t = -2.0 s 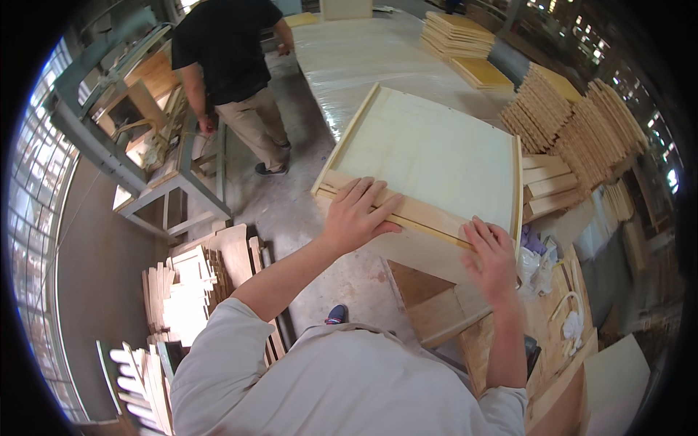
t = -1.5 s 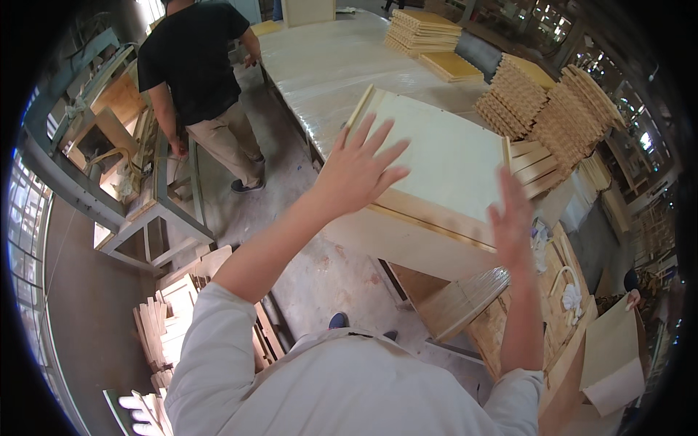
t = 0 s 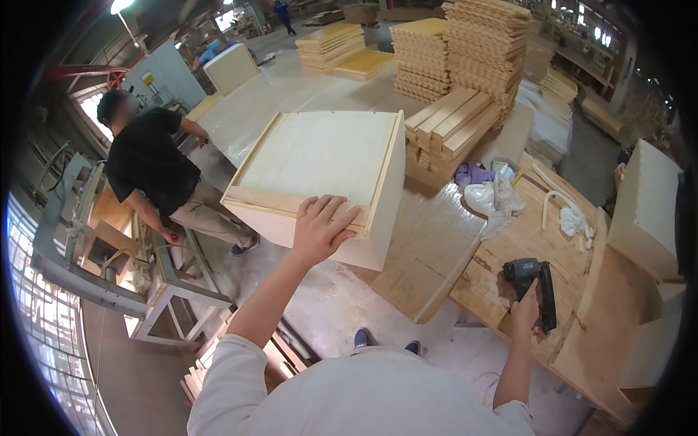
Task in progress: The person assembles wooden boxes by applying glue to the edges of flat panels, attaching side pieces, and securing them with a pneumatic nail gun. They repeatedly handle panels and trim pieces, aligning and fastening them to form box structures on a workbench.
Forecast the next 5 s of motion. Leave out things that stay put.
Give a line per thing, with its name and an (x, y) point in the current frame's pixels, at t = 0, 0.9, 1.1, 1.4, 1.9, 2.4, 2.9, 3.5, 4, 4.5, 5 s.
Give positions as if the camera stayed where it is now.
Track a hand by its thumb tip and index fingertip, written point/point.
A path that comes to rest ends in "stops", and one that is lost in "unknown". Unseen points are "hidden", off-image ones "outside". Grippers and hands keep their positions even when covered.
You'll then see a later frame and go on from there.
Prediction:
pale wooden drawer box: (322, 177) (349, 174) (356, 171) (357, 171) (351, 173) (347, 198) (342, 203) (347, 200) (346, 196) (353, 195) (353, 192)
blue-grey pneumatic nail gun: (530, 286) (465, 267) (451, 259) (447, 257) (454, 267) (451, 318) (428, 300) (433, 299) (440, 284) (409, 290) (412, 283)
left hand: (357, 235)/(358, 210) (346, 225)/(338, 211) (346, 227)/(336, 213) (348, 228)/(337, 213) (345, 224)/(339, 205) (391, 233)/(395, 215) (386, 229)/(396, 215) (386, 229)/(396, 214) (406, 214)/(414, 196) (365, 223)/(378, 207) (369, 223)/(380, 207)
right hand: (517, 302)/(538, 280) (424, 280)/(415, 267) (412, 277)/(403, 270) (411, 276)/(401, 270) (416, 280)/(407, 271) (418, 318)/(416, 316) (401, 293)/(408, 288) (399, 293)/(407, 287) (417, 281)/(419, 281) (395, 283)/(398, 282) (390, 284)/(405, 273)

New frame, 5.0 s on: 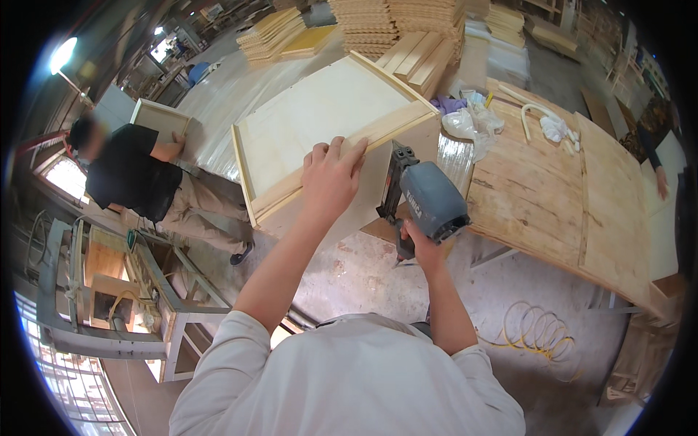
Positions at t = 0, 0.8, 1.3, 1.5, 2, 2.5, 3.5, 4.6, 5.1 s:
pale wooden drawer box: (333, 136) (331, 142) (324, 146) (321, 148) (325, 144) (325, 148) (329, 145) (321, 165) (323, 159)
blue-grey pneumatic nail gun: (423, 199) (388, 225) (357, 247) (352, 248) (383, 235) (360, 260) (377, 276) (405, 284) (504, 268)
left hand: (358, 163)/(365, 142) (314, 187)/(315, 170) (284, 209)/(281, 189) (285, 208)/(282, 189) (316, 197)/(310, 176) (296, 215)/(294, 193) (278, 187)/(273, 161) (333, 215)/(313, 202) (310, 214)/(310, 209)
right hand: (398, 225)/(409, 212) (372, 244)/(376, 240) (343, 270)/(345, 251) (339, 270)/(342, 251) (364, 254)/(368, 252) (344, 279)/(346, 266) (356, 297)/(360, 280) (384, 287)/(392, 273) (491, 276)/(502, 258)

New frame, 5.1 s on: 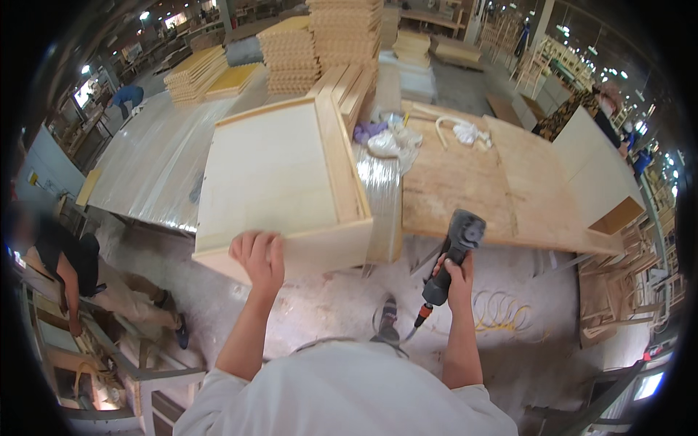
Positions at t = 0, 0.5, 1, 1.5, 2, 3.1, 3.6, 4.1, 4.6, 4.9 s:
pale wooden drawer box: (284, 185) (268, 200) (266, 205) (259, 221) (337, 124) (555, 185) (541, 156) stops
blue-grey pneumatic nail gun: (456, 249) (455, 189) (449, 178) stops
off-white cloth rag: (406, 142) (406, 142) (406, 142) (406, 142) (406, 142) (406, 142) (406, 142) (406, 142) (395, 104) (379, 101)
left hand: (277, 239)/(275, 236) (213, 256)/(211, 250) (220, 264)/(192, 259) (207, 280)/(180, 270) (253, 186)/(203, 144) (501, 196)/(497, 195) (410, 252)/(406, 250) (331, 338)/(329, 335) (349, 167)/(328, 153) (382, 126)/(372, 118)
right hand: (447, 259)/(450, 244) (444, 201)/(452, 180) (379, 140)/(366, 142) (350, 138)/(335, 139) (484, 141)/(473, 122) (596, 219)/(602, 218) (481, 141)/(484, 132) (396, 142)/(402, 132) (414, 102)/(412, 103) (417, 102)/(383, 89)

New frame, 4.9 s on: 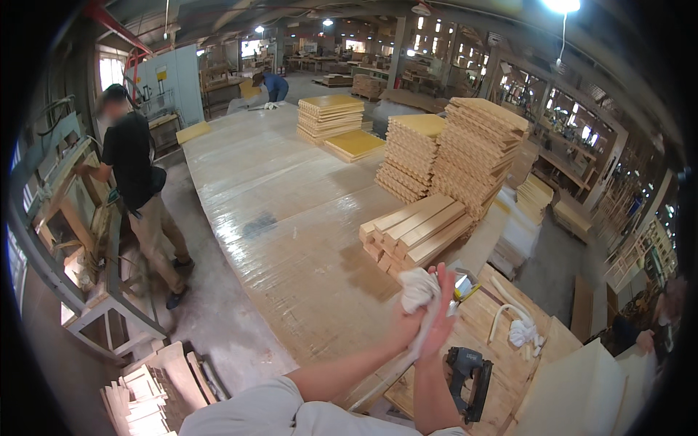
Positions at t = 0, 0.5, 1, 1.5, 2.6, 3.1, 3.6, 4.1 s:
off-white cloth rag: (421, 294) (425, 310) (401, 309) (323, 349) (339, 328) (408, 322) (488, 305) (445, 281)
left hand: (427, 303)/(425, 286) (420, 307)/(419, 294) (400, 298)/(405, 289) (355, 360)/(345, 348) (338, 334)/(335, 320) (401, 309)/(404, 297) (392, 387)/(397, 370) (313, 423)/(306, 412)
right hand: (463, 315)/(450, 269) (444, 332)/(430, 289) (415, 398)/(412, 318) (341, 371)/(338, 333) (341, 366)/(351, 310) (426, 368)/(429, 328) (492, 295)/(490, 286) (444, 283)/(447, 280)

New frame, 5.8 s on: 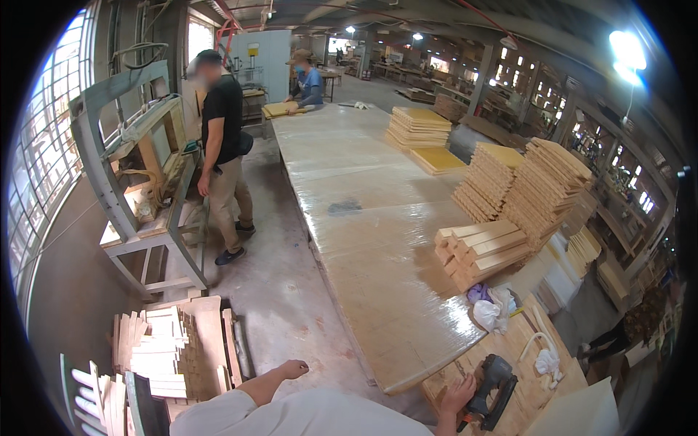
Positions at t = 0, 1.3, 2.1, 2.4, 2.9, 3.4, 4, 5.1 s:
left hand: (311, 370)/(309, 370) (280, 385)/(278, 386) (277, 382)/(276, 382) (282, 382)/(281, 381) (283, 387)/(282, 384) stops

